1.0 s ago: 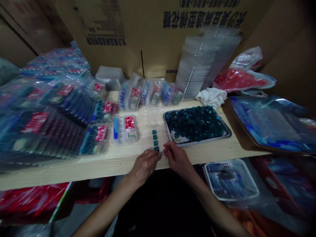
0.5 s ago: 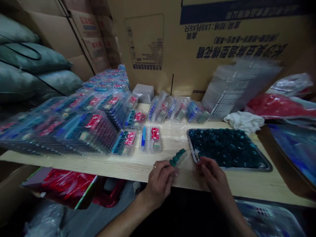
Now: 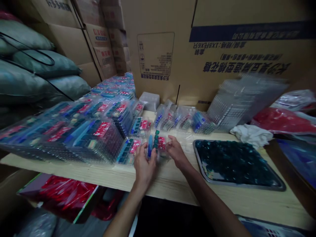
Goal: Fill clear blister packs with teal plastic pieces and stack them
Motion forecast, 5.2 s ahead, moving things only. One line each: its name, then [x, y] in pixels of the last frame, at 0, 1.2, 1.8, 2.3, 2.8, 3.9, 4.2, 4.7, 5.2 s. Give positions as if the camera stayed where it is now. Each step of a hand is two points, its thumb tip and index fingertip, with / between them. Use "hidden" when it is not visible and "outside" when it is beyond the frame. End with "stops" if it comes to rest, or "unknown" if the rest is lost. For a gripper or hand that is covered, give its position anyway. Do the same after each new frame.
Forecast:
clear blister strip filled with teal pieces: [156, 140] [126, 146] [129, 145] stops
empty clear blister strip: hidden hidden [190, 137] [215, 173] [200, 168] [211, 176] stops
small teal plastic piece: hidden hidden hidden hidden hidden [212, 152] [207, 158] [205, 161] [193, 152]
left hand: [154, 150]/[149, 143] [127, 159]/[128, 152] [167, 161]/[166, 153] [203, 178]/[210, 160] [195, 162]/[192, 156] [217, 156]/[212, 148] [213, 159]/[208, 153] [206, 162]/[207, 157] [194, 152]/[190, 148]
right hand: [166, 146]/[168, 136] [133, 153]/[133, 147] [193, 151]/[189, 144] [210, 170]/[203, 166] [234, 161]/[229, 154] [216, 157]/[211, 154] [209, 161]/[206, 157] [208, 163]/[206, 161] [216, 157]/[211, 149]

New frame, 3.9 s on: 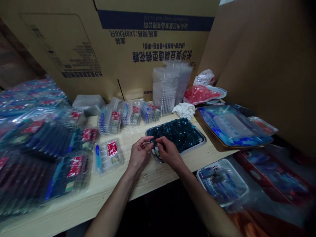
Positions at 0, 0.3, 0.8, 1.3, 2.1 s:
small teal plastic piece: [154, 142] [151, 149] [150, 152] [138, 148] [141, 154]
left hand: [155, 144]/[153, 137] [152, 148]/[150, 144] [150, 153]/[151, 148] [137, 149]/[135, 145] [141, 154]/[144, 147]
right hand: [158, 144]/[154, 143] [153, 150]/[151, 148] [153, 152]/[151, 151] [158, 143]/[154, 138] [169, 139]/[164, 139]

